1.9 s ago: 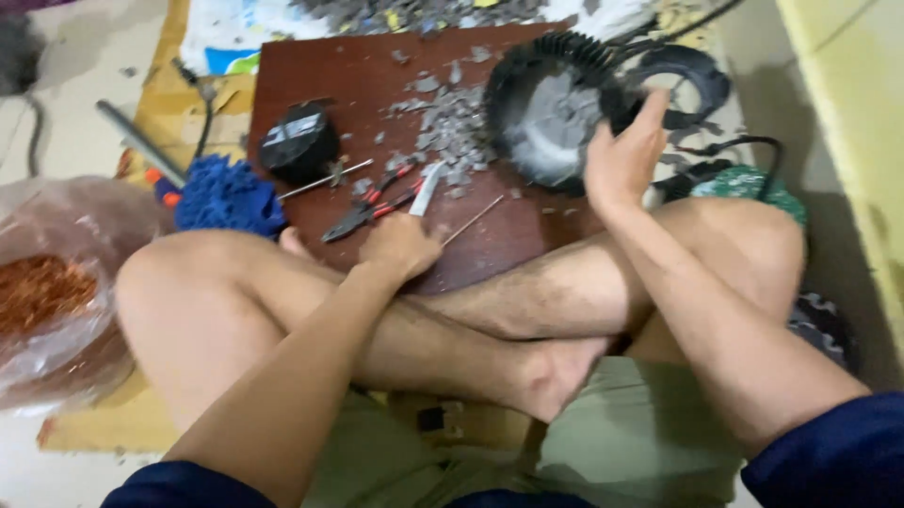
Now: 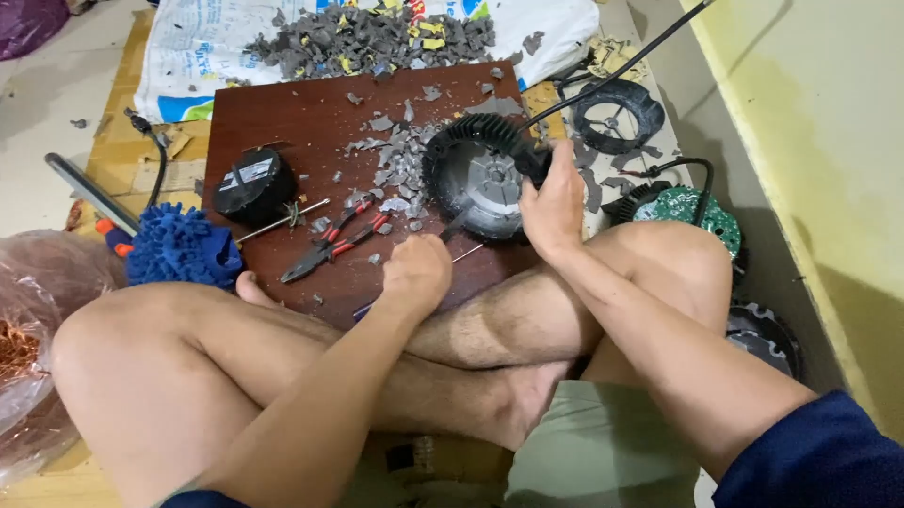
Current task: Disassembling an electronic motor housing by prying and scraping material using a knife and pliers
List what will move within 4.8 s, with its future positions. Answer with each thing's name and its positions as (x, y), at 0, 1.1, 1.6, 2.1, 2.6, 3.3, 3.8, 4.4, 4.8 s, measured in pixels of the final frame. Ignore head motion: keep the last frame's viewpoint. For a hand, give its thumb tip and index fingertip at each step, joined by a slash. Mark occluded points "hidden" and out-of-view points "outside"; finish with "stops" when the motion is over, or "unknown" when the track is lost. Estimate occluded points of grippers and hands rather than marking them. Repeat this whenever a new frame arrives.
round black finned motor housing with cable: (483, 178) (481, 178) (486, 176) (484, 182) (482, 180) (486, 181) (497, 181) (470, 207) (470, 205)
knife with wooden handle: (444, 237) (476, 271) hidden hidden hidden hidden (468, 286) (463, 274) (459, 267)
left hand: (435, 241)/(436, 254) (478, 267)/(471, 284) (446, 255)/(447, 262) (447, 250)/(443, 255) (439, 234)/(431, 242) (431, 228)/(422, 233) (476, 269)/(471, 291) (446, 241)/(437, 251) (445, 251)/(445, 260)
right hand: (530, 179)/(547, 146) (528, 176)/(543, 147) (526, 184)/(544, 150) (518, 188)/(529, 150) (518, 185)/(531, 147) (528, 186)/(543, 150) (537, 180)/(556, 142) (514, 189)/(521, 171) (513, 191)/(522, 173)

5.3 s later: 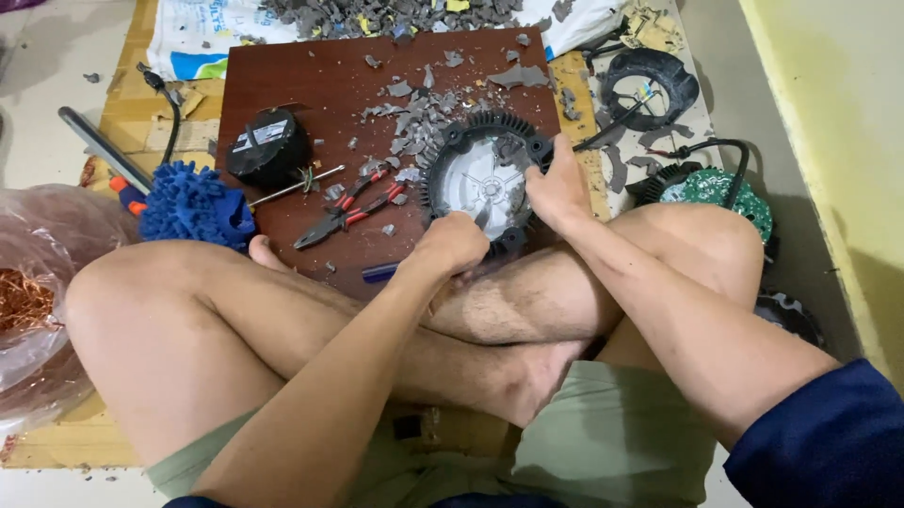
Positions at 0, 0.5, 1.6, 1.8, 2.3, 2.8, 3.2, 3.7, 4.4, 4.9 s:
round black finned motor housing with cable: (486, 182) (487, 182) (486, 187) (481, 184) (477, 188) (474, 191) stops
knife with wooden handle: (469, 233) hidden hidden (464, 228) (462, 231) (440, 235) (422, 237) (400, 241) (413, 252) (401, 246)
left hand: (475, 240)/(466, 247) (466, 241)/(457, 244) (452, 232)/(453, 234) (460, 241)/(453, 243) (453, 231)/(453, 237) (445, 243)/(441, 244) (442, 228)/(434, 232) (443, 224)/(443, 228) (448, 229)/(451, 239) (437, 227)/(438, 231)
right hand: (533, 163)/(542, 147) (532, 164)/(540, 148) (534, 167)/(539, 150) (530, 167)/(537, 149) (526, 168)/(533, 152) (523, 170)/(539, 145) (514, 175)/(523, 155) (516, 174)/(525, 146) (512, 174)/(520, 148) (515, 174)/(519, 159)

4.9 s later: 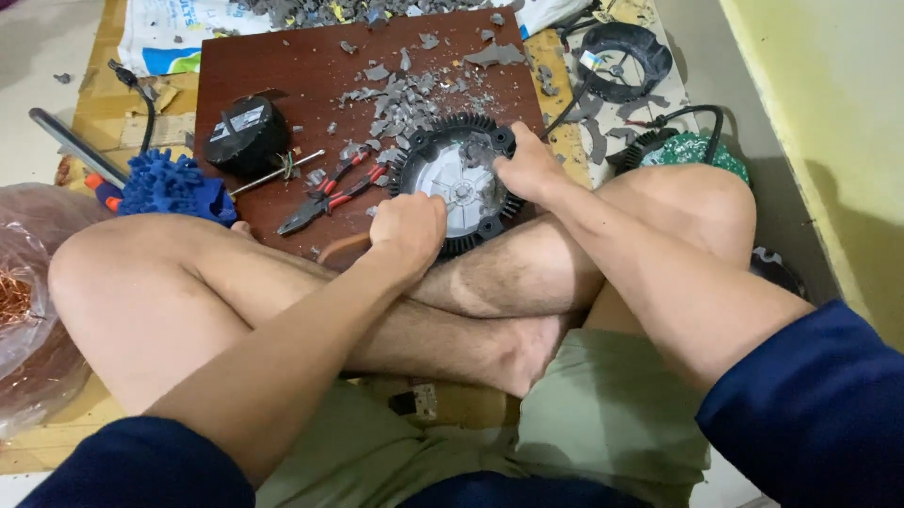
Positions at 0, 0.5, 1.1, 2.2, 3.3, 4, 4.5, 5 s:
round black finned motor housing with cable: (456, 182) (454, 182) (456, 182) (461, 161) (461, 157) (459, 160) (457, 162) (468, 159)
knife with wooden handle: (384, 231) (401, 232) (396, 241) (255, 200) stops
screwdriver with blue handle: (370, 245) (370, 245) (370, 245) (397, 259) (372, 262) (410, 246) (434, 236) (433, 262)
left hand: (421, 214)/(423, 218) (433, 216)/(433, 225) (436, 220)/(436, 229) (374, 251)/(377, 250) (409, 247)/(417, 243) (437, 257)/(431, 259) (475, 262)/(471, 268) (458, 290)/(451, 256)
right hand: (497, 158)/(501, 143) (497, 159)/(505, 138) (488, 150)/(502, 145) (478, 127)/(504, 101) (496, 127)/(506, 92) (492, 131)/(494, 87) (489, 137)/(489, 93) (507, 125)/(513, 94)

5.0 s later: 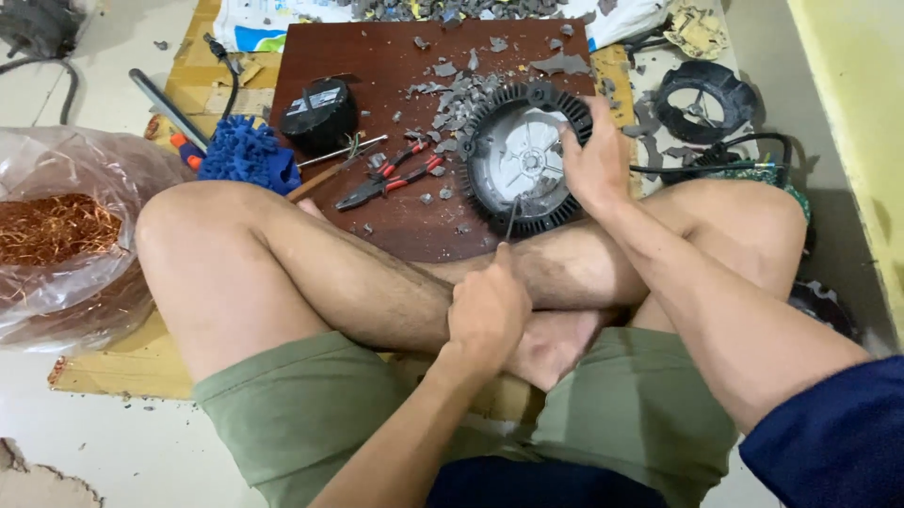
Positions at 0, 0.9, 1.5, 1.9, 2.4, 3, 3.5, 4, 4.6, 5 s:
round black finned motor housing with cable: (528, 157) (508, 169) (512, 175) (519, 179) (526, 180) (528, 171) (529, 168) (528, 165) (524, 144) (519, 134)
screwdriver with blue handle: (507, 237) (476, 238) (474, 228) (486, 240) (517, 240) (525, 228) (538, 219) (539, 209) (539, 203) (534, 192)
left hand: (506, 279)/(501, 248) (459, 246)/(472, 247) (460, 234)/(473, 230) (472, 250)/(482, 247) (501, 258)/(517, 252) (516, 250)/(523, 252) (542, 227)/(547, 229) (538, 216)/(542, 226) (537, 217)/(541, 223) (533, 207)/(540, 205)
right hand: (571, 128)/(582, 98) (542, 133)/(550, 106) (546, 143)/(553, 130) (549, 136)/(581, 136) (574, 133)/(581, 134) (582, 128)/(584, 133) (578, 127)/(580, 136) (582, 129)/(583, 148) (591, 125)/(597, 139) (583, 127)/(588, 140)

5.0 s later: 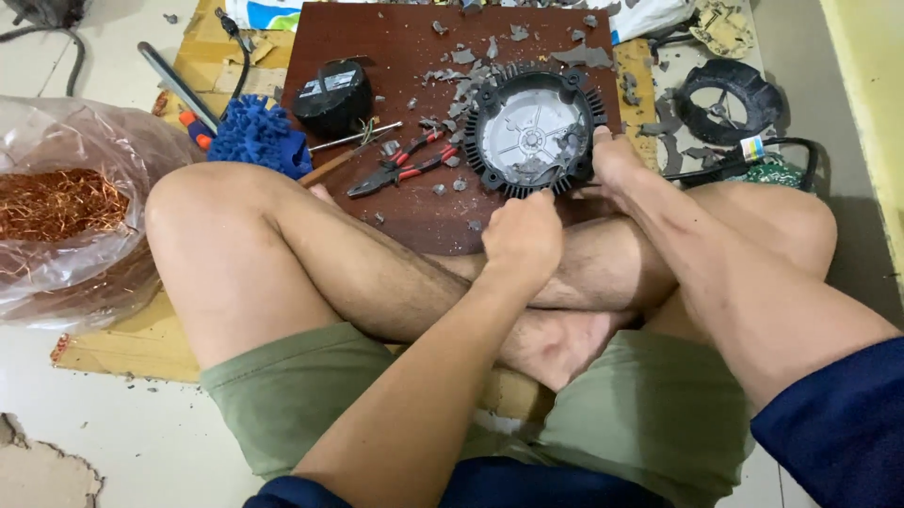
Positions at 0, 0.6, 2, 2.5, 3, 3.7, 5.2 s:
round black finned motor housing with cable: (533, 131) (534, 129) (518, 167) (510, 174) (517, 175) (513, 175) (530, 151)
screwdriver with blue handle: (547, 193) (540, 193) (470, 203) (475, 229) (504, 233) (495, 233) (521, 221)
left hand: (545, 209)/(552, 207) (537, 205)/(546, 209) (463, 211)/(466, 207) (467, 234)/(477, 232) (497, 252)/(505, 247) (486, 238)/(495, 235) (519, 220)/(529, 233)
right hand: (600, 127)/(604, 141) (587, 126)/(600, 143) (567, 153)/(578, 128) (562, 159)/(566, 128) (565, 158)/(567, 128) (567, 157)/(568, 130) (585, 147)/(602, 120)

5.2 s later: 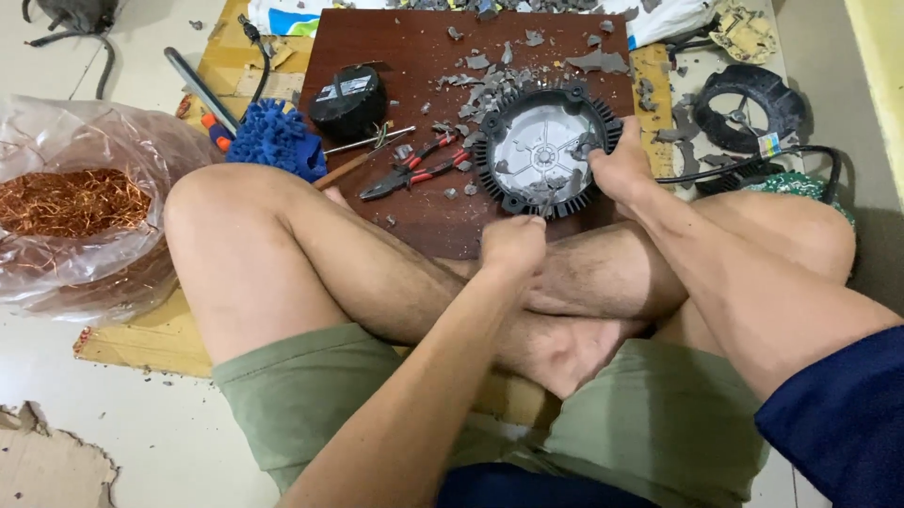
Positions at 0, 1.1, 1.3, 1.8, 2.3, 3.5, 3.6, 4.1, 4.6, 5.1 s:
round black finned motor housing with cable: (545, 150) (541, 153) (540, 151) (535, 150) (534, 175) (534, 165) (535, 165) (545, 165) stops
screwdriver with blue handle: (534, 219) (559, 221) (567, 220) (497, 199) (511, 218) (516, 223) (514, 222) (533, 222) (541, 232) (495, 227)
left hand: (532, 218)/(541, 230) (562, 223)/(561, 224) (566, 225)/(566, 223) (501, 210)/(502, 206) (507, 227)/(513, 226) (508, 235)/(518, 229) (504, 235)/(515, 229) (528, 223)/(537, 222) (527, 250)/(541, 249) (484, 234)/(494, 230)
right hand: (600, 146)/(619, 119) (593, 151)/(608, 124) (595, 150)/(611, 121) (580, 153)/(597, 136) (576, 126)/(591, 136) (576, 112)/(584, 123) (579, 111)/(584, 121) (589, 110)/(586, 122) (589, 114)/(609, 122) (589, 150)/(613, 116)

